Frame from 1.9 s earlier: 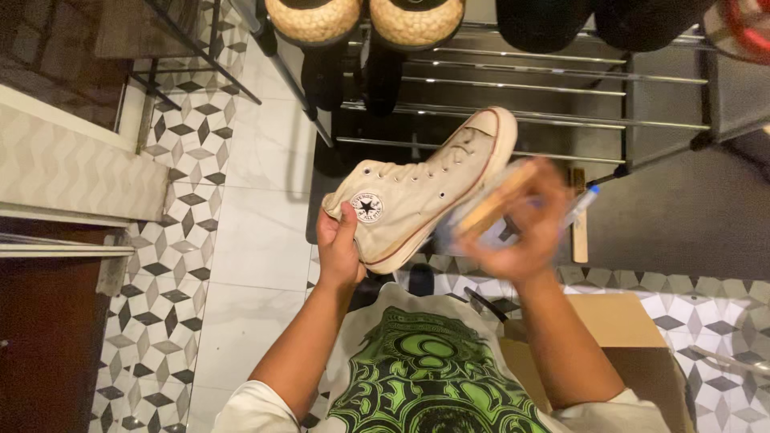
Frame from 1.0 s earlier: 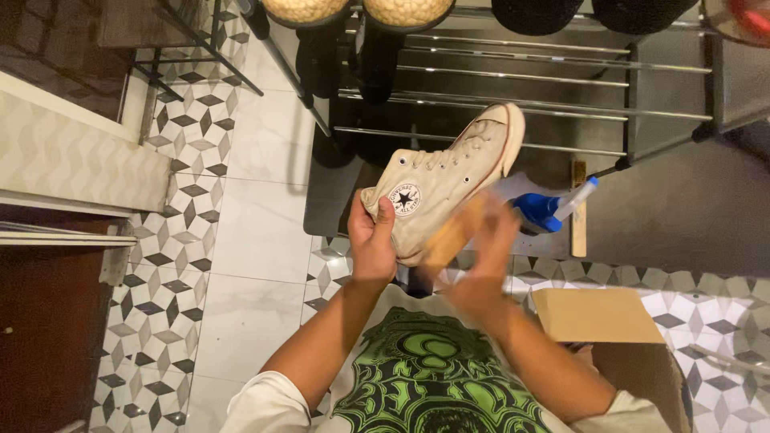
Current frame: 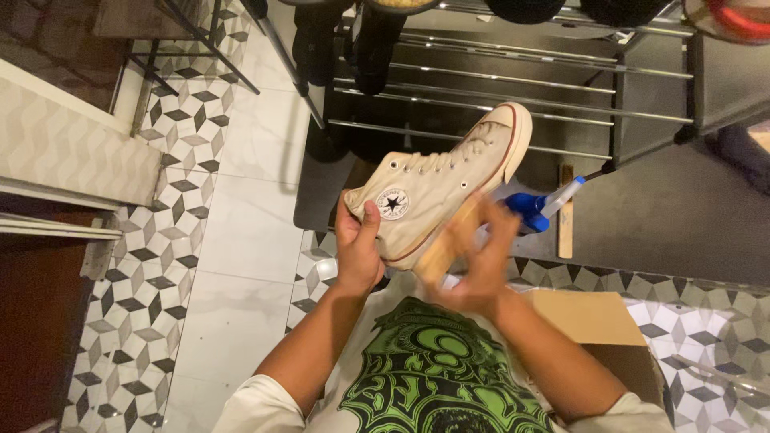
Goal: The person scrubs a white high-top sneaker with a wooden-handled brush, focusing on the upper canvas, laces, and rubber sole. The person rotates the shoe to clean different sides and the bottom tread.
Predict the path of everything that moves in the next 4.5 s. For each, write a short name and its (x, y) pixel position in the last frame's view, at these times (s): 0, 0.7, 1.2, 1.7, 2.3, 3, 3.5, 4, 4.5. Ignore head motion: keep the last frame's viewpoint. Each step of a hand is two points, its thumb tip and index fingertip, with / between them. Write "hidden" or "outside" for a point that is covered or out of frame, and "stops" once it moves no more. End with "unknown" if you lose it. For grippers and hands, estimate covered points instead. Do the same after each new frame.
white high-top sneaker: (436, 188) (394, 208) (390, 219) (405, 226) (402, 225) (404, 238) (405, 236) (401, 227) (408, 225)
wooden scrub brush: (451, 238) (556, 183) (506, 190) (448, 243) (519, 174) (495, 195) (528, 194) (522, 192) (551, 188)
left hand: (369, 204)/(373, 194) (309, 215)/(316, 209) (307, 221)/(313, 218) (345, 236)/(342, 233) (337, 235)/(334, 231) (345, 251)/(346, 242) (336, 236)/(330, 225) (330, 227)/(324, 219) (328, 219)/(324, 218)
right hand: (430, 267)/(457, 223) (504, 227)/(543, 170) (475, 221)/(509, 165) (446, 277)/(450, 229) (488, 209)/(518, 161) (493, 227)/(493, 177) (510, 229)/(522, 175) (500, 228)/(523, 180) (514, 217)/(556, 173)

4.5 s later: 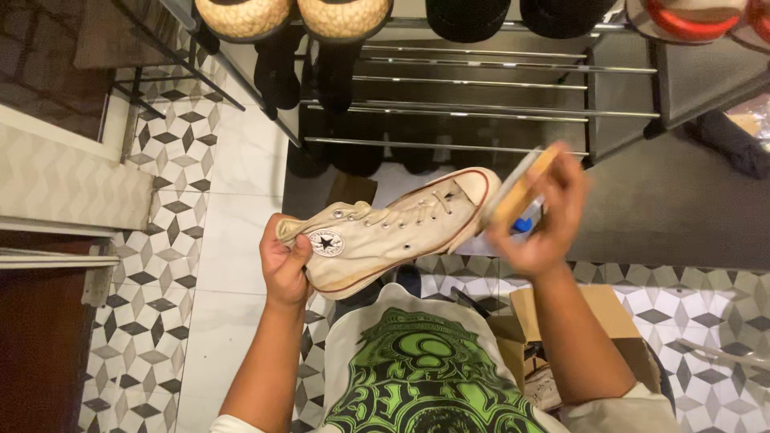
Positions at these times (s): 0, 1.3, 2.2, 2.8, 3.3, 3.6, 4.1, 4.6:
white high-top sneaker: (385, 235) (388, 191) (402, 198) (409, 226) (418, 241) (424, 245) (410, 238) (390, 234)
wooden scrub brush: (520, 189) (399, 264) (436, 274) (465, 254) (472, 225) (482, 213) (474, 192) (441, 225)
left hand: (303, 236)/(300, 234) (317, 211)/(324, 202) (374, 225)/(363, 215) (379, 220)/(390, 211) (409, 240)/(417, 231) (418, 267)/(365, 230) (400, 234)/(401, 210) (374, 214)/(377, 201)
right hand: (487, 220)/(524, 173) (389, 297)/(395, 253) (399, 310)/(413, 283) (438, 306)/(467, 249) (467, 275)/(473, 205) (479, 263)/(484, 189) (471, 237)/(474, 172) (424, 261)/(440, 227)

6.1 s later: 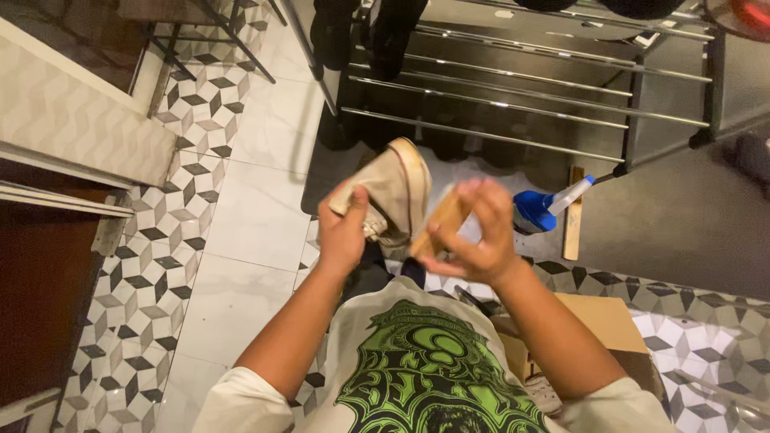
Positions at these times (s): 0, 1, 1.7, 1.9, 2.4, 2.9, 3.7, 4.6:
white high-top sneaker: (390, 195) (357, 187) (383, 188) (416, 205) (413, 247) (456, 216) (452, 209) (401, 175)
wooden scrub brush: (440, 223) (445, 233) (487, 207) (479, 202) (462, 207) (541, 174) (525, 170) (469, 218)
left hand: (362, 187)/(374, 184) (290, 177)/(312, 159) (314, 174)/(334, 161) (401, 201)/(400, 190) (438, 227)/(428, 208) (408, 195)/(397, 145) (405, 256)/(393, 215) (407, 250)/(421, 235)
right hand: (422, 254)/(436, 226) (431, 264)/(434, 224) (482, 229)/(497, 188) (489, 236)/(486, 182) (455, 251)/(465, 189) (532, 212)/(561, 159) (546, 161)/(527, 149) (447, 241)/(469, 196)

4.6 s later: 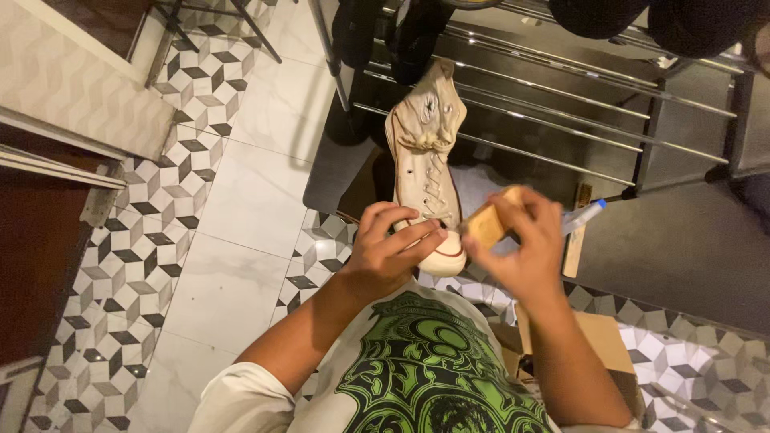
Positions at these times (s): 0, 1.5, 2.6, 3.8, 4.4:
white high-top sneaker: (427, 168) (470, 181) (462, 162) (447, 181) (451, 183)
wooden scrub brush: (491, 219) (543, 187) (513, 211) (538, 195) (504, 210)
left hand: (425, 246)/(444, 233) (424, 253)/(415, 236) (430, 245)/(446, 241) (389, 235)/(369, 204) (413, 251)/(443, 225)
right hand: (466, 240)/(493, 197) (519, 210)/(553, 174) (478, 237)/(521, 197) (517, 211)/(545, 180) (474, 241)/(511, 195)

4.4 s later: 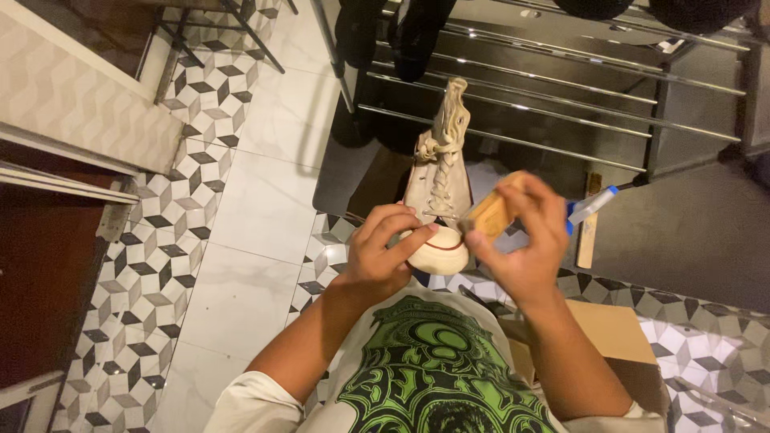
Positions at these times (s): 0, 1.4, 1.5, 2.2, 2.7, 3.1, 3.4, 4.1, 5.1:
white high-top sneaker: (440, 183) (451, 198) (454, 195) (454, 202) (464, 199) (452, 188) (460, 202) (454, 194) (465, 199)
wooden scrub brush: (494, 207) (513, 214) (482, 252) (538, 215) (484, 261) (500, 229) (504, 232) (510, 222) (564, 189)
left hand: (407, 252)/(434, 225) (414, 245)/(413, 224) (419, 247)/(416, 223) (386, 260)/(363, 221) (407, 242)/(402, 213) (415, 246)/(419, 219) (414, 253)/(423, 228) (402, 242)/(389, 213) (403, 265)/(392, 219)
right hand: (466, 239)/(500, 192) (484, 242)/(512, 197) (471, 279)/(494, 226) (522, 233)/(554, 192) (465, 309)/(485, 243) (464, 263)/(498, 220) (444, 284)/(475, 231) (478, 263)/(503, 212) (595, 203)/(575, 166)

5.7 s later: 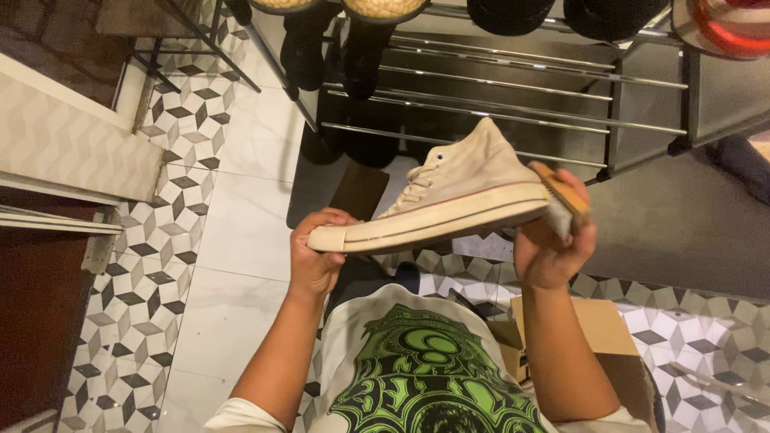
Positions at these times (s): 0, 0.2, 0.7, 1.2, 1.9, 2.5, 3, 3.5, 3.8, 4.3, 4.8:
white high-top sneaker: (448, 198) (448, 211) (467, 198) (448, 204) (430, 219) (391, 238) (396, 243) (396, 248) (404, 252) (411, 236) (417, 233)
wooden scrub brush: (559, 197) (521, 217) (433, 260) (496, 217) (518, 195) (451, 233) (441, 249) (445, 207) (461, 207) (488, 204) (511, 195)
left hand: (340, 262)/(341, 225) (346, 234)/(373, 213) (381, 223)/(412, 220) (368, 228)/(393, 221) (358, 234)/(374, 204) (392, 242)/(369, 217) (397, 254)/(381, 225) (397, 256)/(381, 227) (379, 255)/(361, 222) (370, 266)/(355, 195) (387, 288)/(368, 205)
right hand: (578, 225)/(551, 179) (508, 217)/(500, 183) (404, 289)/(412, 263) (456, 227)/(488, 191) (530, 202)/(527, 178) (425, 255)/(449, 215) (410, 278)/(427, 247) (413, 240)/(437, 204) (458, 200)/(460, 186) (483, 221)/(496, 191) (492, 235)/(517, 187)

